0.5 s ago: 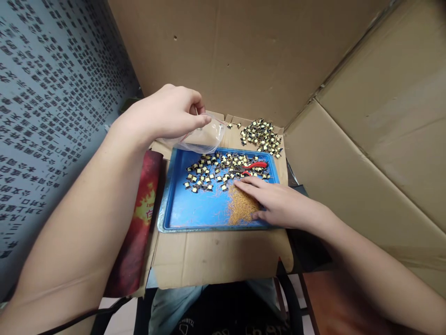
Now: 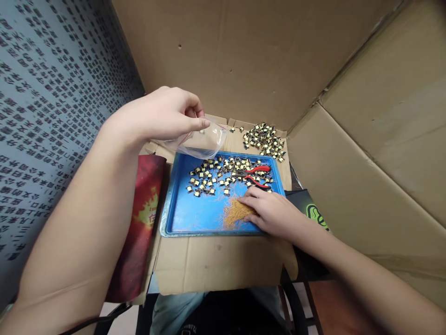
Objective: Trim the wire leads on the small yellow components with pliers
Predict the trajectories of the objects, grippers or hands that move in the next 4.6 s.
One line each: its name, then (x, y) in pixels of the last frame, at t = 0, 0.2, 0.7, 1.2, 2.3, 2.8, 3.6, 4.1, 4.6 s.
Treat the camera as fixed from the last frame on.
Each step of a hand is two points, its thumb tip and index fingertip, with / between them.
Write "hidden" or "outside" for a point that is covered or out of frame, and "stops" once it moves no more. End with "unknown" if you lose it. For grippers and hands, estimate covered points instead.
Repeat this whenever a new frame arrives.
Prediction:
clear plastic bag of wire clippings: (196, 140) (197, 135) (208, 158) (201, 157) (199, 129) (201, 134) (203, 136) stops
large clump of copper wire clippings: (237, 212) (236, 212) (257, 194) (225, 164) hidden hidden hidden hidden hidden
left hand: (215, 126)/(203, 124) (212, 116)/(202, 115) (221, 145)/(218, 144) (211, 138)/(212, 144) (190, 96)/(193, 98) (198, 106)/(198, 108) (204, 109)/(201, 110) (206, 110)/(202, 112) (207, 111)/(203, 113)
right hand: (247, 215)/(237, 201) (247, 212)/(240, 207) (259, 191)/(251, 190) (235, 158)/(218, 155) (258, 209)/(251, 203) (271, 192)/(271, 193) (260, 200)/(260, 197) (258, 200)/(254, 194) (258, 179)/(253, 164)

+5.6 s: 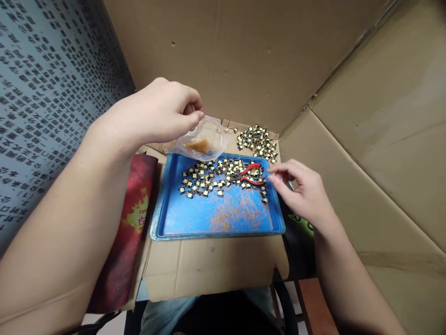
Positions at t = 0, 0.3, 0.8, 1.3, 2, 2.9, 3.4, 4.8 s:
clear plastic bag of wire clippings: (195, 140) (194, 142) (197, 141) (195, 142) (203, 151) (193, 143) (191, 132) (192, 137)
left hand: (204, 119)/(203, 117) (205, 120)/(203, 120) (206, 120)/(201, 120) (205, 119)/(200, 121) (199, 136)/(203, 139) (193, 120)/(192, 121) (188, 102)/(182, 102) (195, 110)/(190, 112)
right hand: (271, 180)/(267, 177) (269, 201)/(266, 200) (257, 183)/(254, 179) (267, 197)/(267, 195) (226, 169)/(219, 170) (229, 163)/(225, 156) (268, 191)/(264, 189) (239, 173)/(232, 169)

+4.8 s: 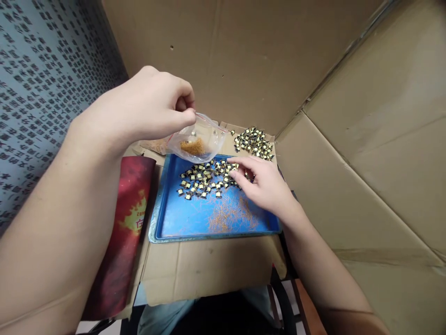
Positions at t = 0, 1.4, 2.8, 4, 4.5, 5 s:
clear plastic bag of wire clippings: (192, 140) (194, 147) (197, 148) stops
small clump of copper wire clippings: (229, 216) hidden (235, 225) (238, 222) stops
left hand: (195, 113)/(190, 115) (199, 124)/(200, 123) (202, 124)/(204, 124) (201, 123)/(201, 127) (202, 126)/(202, 127) (203, 128)/(202, 129)
right hand: (238, 175)/(231, 171) (211, 229)/(206, 219) (239, 220)/(231, 208) (237, 205)/(245, 184) (232, 197)/(241, 187) (244, 206)/(243, 197)

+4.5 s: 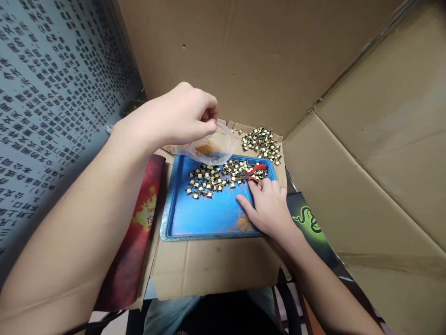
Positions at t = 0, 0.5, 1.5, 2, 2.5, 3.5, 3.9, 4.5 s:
small yellow and black component: hidden (244, 206) (259, 198) hidden hidden hidden hidden hidden
left hand: (213, 124)/(212, 125) (214, 126)/(212, 127) (213, 134)/(219, 133) (212, 125)/(211, 126) (212, 129)/(211, 129) (212, 133)/(214, 133) stops
right hand: (239, 196)/(248, 186) (251, 205)/(250, 196) (260, 197)/(256, 194) (260, 180)/(253, 169) (249, 222)/(245, 210) (245, 202)/(235, 199) (243, 205)/(239, 194) (239, 247)/(229, 222)

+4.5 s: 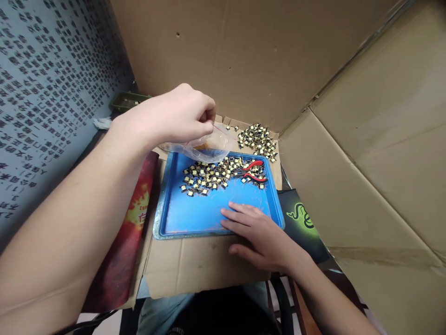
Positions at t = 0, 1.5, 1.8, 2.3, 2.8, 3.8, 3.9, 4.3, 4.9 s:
small clump of copper wire clippings: hidden hidden hidden (251, 214) (229, 153) hidden hidden hidden hidden
left hand: (208, 128)/(209, 128) (210, 125)/(209, 128) (207, 122)/(204, 126) (207, 127)/(209, 127) (206, 130)/(208, 132) (207, 113)/(205, 114) (208, 114)/(204, 114) (213, 121)/(210, 122) (214, 121)/(212, 124)
right hand: (234, 244)/(224, 219) (250, 224)/(219, 233) (249, 225)/(232, 232) (253, 212)/(244, 217) (233, 155)/(223, 154) (246, 174)/(236, 169) (257, 196)/(254, 191) (258, 212)/(254, 221) (262, 216)/(254, 209)

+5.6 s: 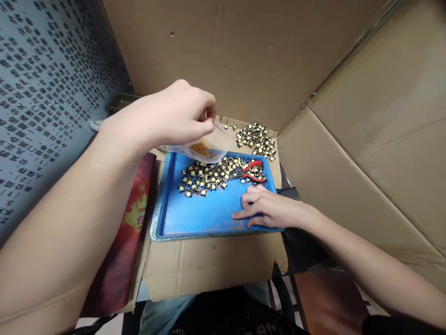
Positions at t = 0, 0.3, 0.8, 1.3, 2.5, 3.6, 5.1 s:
clear plastic bag of wire clippings: (201, 146) (201, 145) (201, 148) (181, 109) (146, 75) (150, 88) (150, 88)
red-handled pliers: (249, 171) (249, 171) (249, 171) (249, 171) (249, 171) (246, 172) (256, 179)
left hand: (212, 124)/(210, 126) (210, 126)/(211, 125) (209, 121)/(208, 125) (182, 60)/(176, 61) (152, 33)/(136, 3) (222, 175)/(225, 173) (247, 192)/(249, 196)
right hand: (246, 227)/(233, 221) (237, 225)/(235, 230) (221, 137)/(219, 138) (241, 139)/(243, 143) (258, 179)/(258, 191) (248, 179)/(245, 166) (245, 186)/(244, 185)

